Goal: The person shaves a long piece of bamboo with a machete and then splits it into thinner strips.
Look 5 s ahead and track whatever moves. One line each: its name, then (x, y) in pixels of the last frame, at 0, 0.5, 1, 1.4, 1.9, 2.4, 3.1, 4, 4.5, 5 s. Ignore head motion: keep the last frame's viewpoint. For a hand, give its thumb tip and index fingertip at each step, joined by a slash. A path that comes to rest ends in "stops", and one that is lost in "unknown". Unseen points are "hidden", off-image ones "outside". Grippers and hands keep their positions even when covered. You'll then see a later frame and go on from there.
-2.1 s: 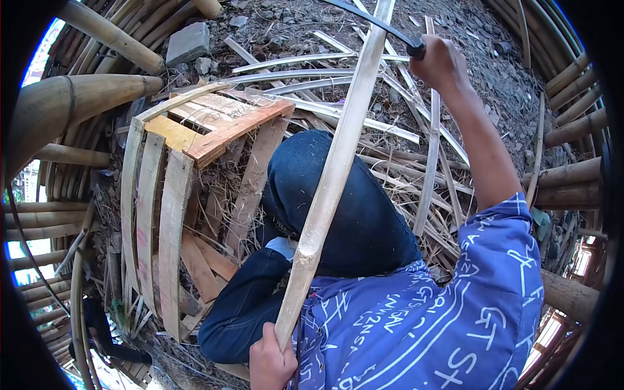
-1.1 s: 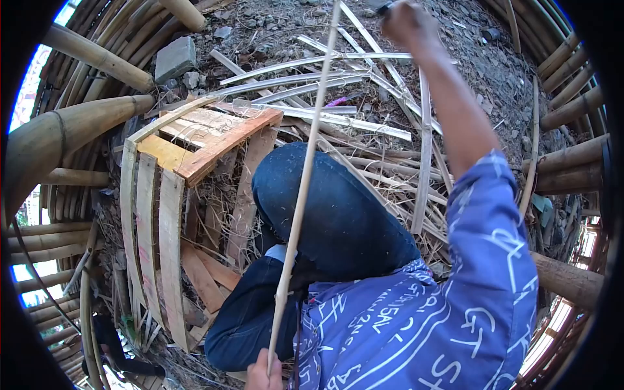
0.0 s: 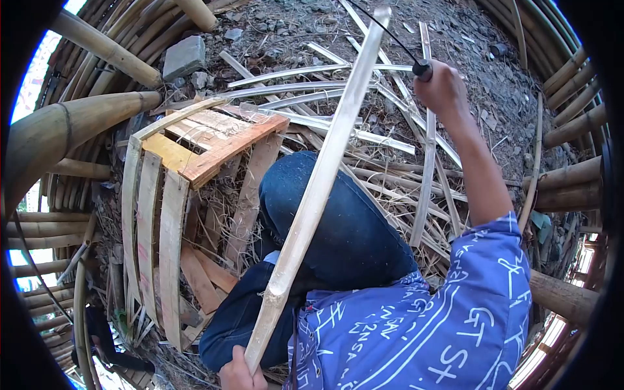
machete with dark handle: (388, 32) (337, 47) (393, 47) (342, 58) (349, 59) (333, 112) (264, 150) (323, 100) (272, 87) (362, 75)
long split bamboo slat: (318, 191) (309, 192) (311, 186) (312, 192) (305, 207) (270, 203) (298, 231) (296, 221) (249, 229) (252, 232)
left hand: (255, 360)/(244, 347) (266, 363)/(256, 351) (262, 362)/(256, 352) (256, 364)/(239, 346) (244, 368)/(234, 356) (237, 360)/(218, 347) outside/(221, 388) outside/(224, 381) outside/(224, 382) outside/(236, 385)
right hand: (422, 71)/(423, 74) (403, 86)/(407, 87) (404, 79)/(406, 80) (403, 103)/(406, 102) (394, 93)/(395, 90) (359, 135)/(359, 128) (364, 182)/(369, 172) (361, 142)/(362, 137) (334, 119)/(339, 115) (377, 108)/(380, 105)

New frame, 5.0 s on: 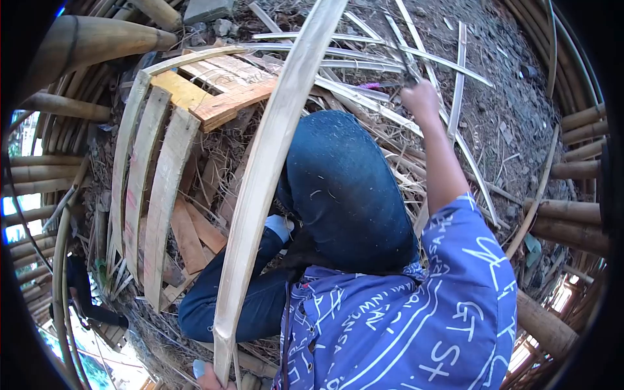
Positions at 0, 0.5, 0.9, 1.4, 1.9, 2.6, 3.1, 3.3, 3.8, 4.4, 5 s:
machete with dark handle: (400, 53) (476, 76) (345, 68) (327, 83) (372, 67) (388, 52) (416, 48) (443, 51) (271, 157) (298, 191) (417, 67)
long split bamboo slat: (255, 190) (300, 186) (302, 207) (308, 214) (320, 220) (317, 220) (302, 213) (299, 211) (302, 220) (323, 219) (230, 190)
left hand: (228, 379)/(214, 359) (235, 376)/(199, 355) (221, 376)/(187, 368) (217, 379)/(183, 374) (289, 222)/(283, 224) (254, 317)/(236, 305) (226, 385)/(188, 378) (225, 381)/(184, 372) (230, 375)/(187, 367) (254, 369)/(225, 362) (223, 373)/(190, 370)
right hand: (409, 88)/(411, 87) (457, 133)/(461, 136) (412, 132)/(415, 127) (413, 160)/(413, 155) (411, 123)/(410, 121) (403, 98)/(406, 96) (391, 92)/(392, 96) (414, 98)/(415, 101) (392, 199)/(393, 185) (397, 203)/(407, 190) (429, 150)/(428, 144)

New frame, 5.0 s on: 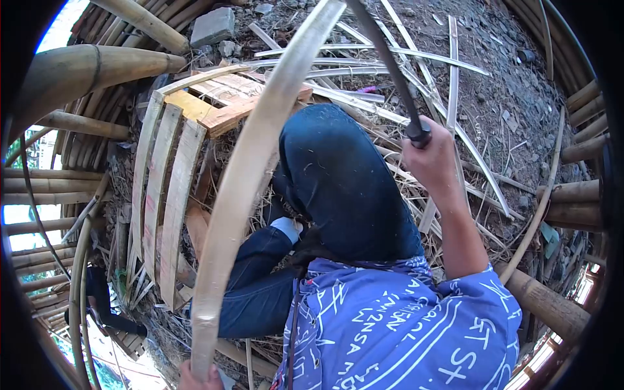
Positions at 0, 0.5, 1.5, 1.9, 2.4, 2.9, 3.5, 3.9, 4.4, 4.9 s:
machete with dark handle: (388, 60) (273, 114) (318, 49) (345, 50) (352, 36) (373, 112) (303, 101) (365, 42) (389, 19) (354, 72)
long split bamboo slat: (237, 190) (280, 207) (297, 201) (296, 202) (287, 207) (289, 218) (292, 204) (291, 206) (292, 216) (286, 200)
left hand: (223, 360)/(193, 357) (247, 360)/(229, 361) (258, 357)/(240, 366) (257, 357)/(235, 364) (239, 361)/(217, 355) (258, 323)/(233, 324) (274, 290)/(244, 310) (271, 297)/(242, 317) (264, 313)/(233, 331) (262, 287)/(233, 303)
right hand: (412, 136)/(410, 131) (391, 161)/(396, 157) (403, 90)/(403, 86) (402, 87)/(401, 81) (402, 82)/(402, 78) (389, 144)/(394, 138) (394, 128)/(393, 120) (411, 78)/(413, 71) (410, 62)/(415, 69) (398, 149)/(403, 139)

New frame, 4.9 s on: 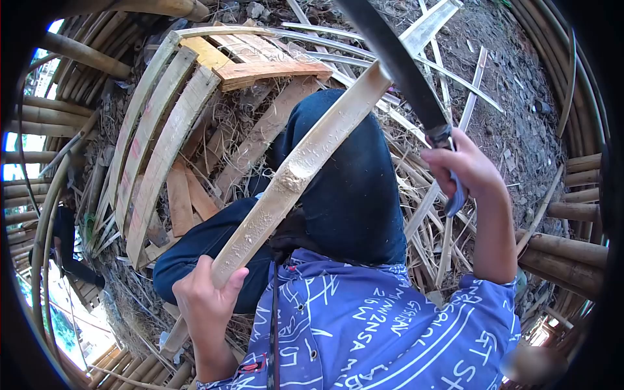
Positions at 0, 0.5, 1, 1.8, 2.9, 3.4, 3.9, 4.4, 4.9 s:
machete with dark handle: (402, 68) (378, 82) (405, 77) (400, 90) (402, 83) (387, 88) (310, 125) (413, 89) (409, 90)
long split bamboo slat: (295, 175) (296, 175) (308, 182) (308, 179) (301, 174) (303, 174) (302, 181) (316, 176) (316, 177)
left hand: (251, 265)/(213, 277) (254, 258)/(216, 271) (245, 253)/(216, 271) (236, 254)/(209, 270) (227, 260)/(204, 271) (216, 273)/(193, 285) (219, 271)/(198, 283) (222, 273)/(202, 286) (225, 274)/(206, 287)
right hand: (423, 155)/(428, 147) (406, 145)/(412, 154) (405, 147)/(408, 157) (405, 149)/(408, 157) (399, 151)/(406, 158) (396, 175)/(405, 172) (368, 209)/(384, 203) (404, 154)/(411, 159) (405, 150)/(408, 159)

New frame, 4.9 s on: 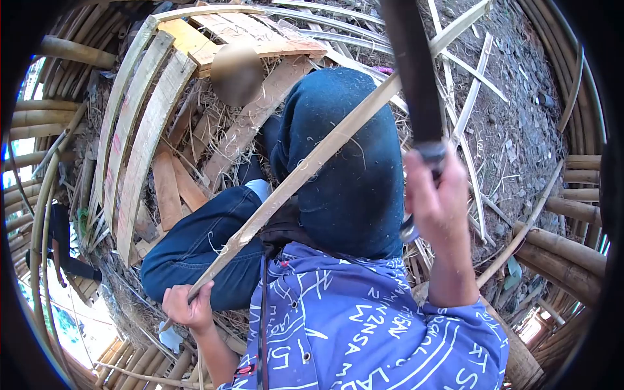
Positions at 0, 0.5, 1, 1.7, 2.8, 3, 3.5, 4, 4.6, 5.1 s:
machete with dark handle: (417, 76) (279, 121) (350, 104) (334, 109) (464, 42) (405, 69) (449, 62) (411, 76) (400, 96) (294, 132)
long split bamboo slat: (307, 168) (299, 181) (300, 191) (292, 199) (325, 187) (327, 185) (327, 177) (321, 174) (316, 182) (301, 193)
left hand: (212, 276)/(193, 289) (215, 279)/(198, 293) (224, 278)/(202, 292) (228, 275)/(205, 291) (209, 285)/(187, 296) (210, 281)/(188, 292) stops
right hand: (410, 148)/(412, 157) (341, 223)/(358, 204) (352, 201)/(371, 185) (337, 210)/(356, 195) (449, 113)/(454, 120) (414, 151)/(421, 154) (431, 131)/(437, 138) (402, 160)/(413, 160) (387, 171)/(405, 167) (327, 226)/(346, 208)

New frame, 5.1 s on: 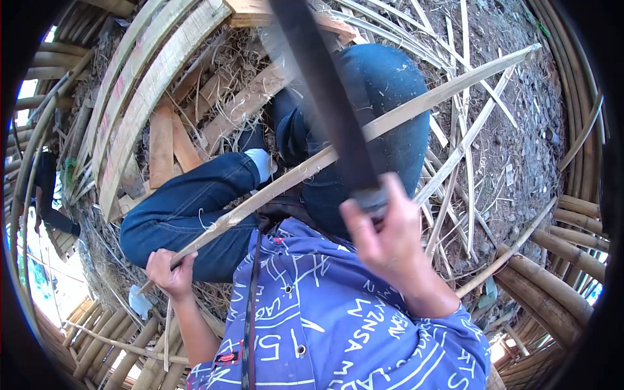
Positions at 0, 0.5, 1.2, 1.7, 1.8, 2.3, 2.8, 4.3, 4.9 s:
machete with dark handle: (327, 97) (459, 55) (505, 66) (480, 81) (480, 87) (437, 96) (454, 109) (342, 140) (354, 154)
long split bamboo slat: (307, 169) (256, 122) (298, 145) (316, 170) (314, 170) (306, 156) (306, 161) (278, 177) (270, 186)
left hand: (197, 246)/(176, 260) (172, 261)/(162, 274) (167, 276)/(157, 287) (165, 268)/(157, 277) stops
right hand: (343, 203)/(364, 187) (452, 131)/(447, 149) (500, 142)/(482, 145) (470, 163)/(465, 166) (457, 166)/(455, 169) (430, 183)/(431, 183) (433, 184)/(437, 184) (366, 236)/(387, 225) (355, 233)/(373, 225)

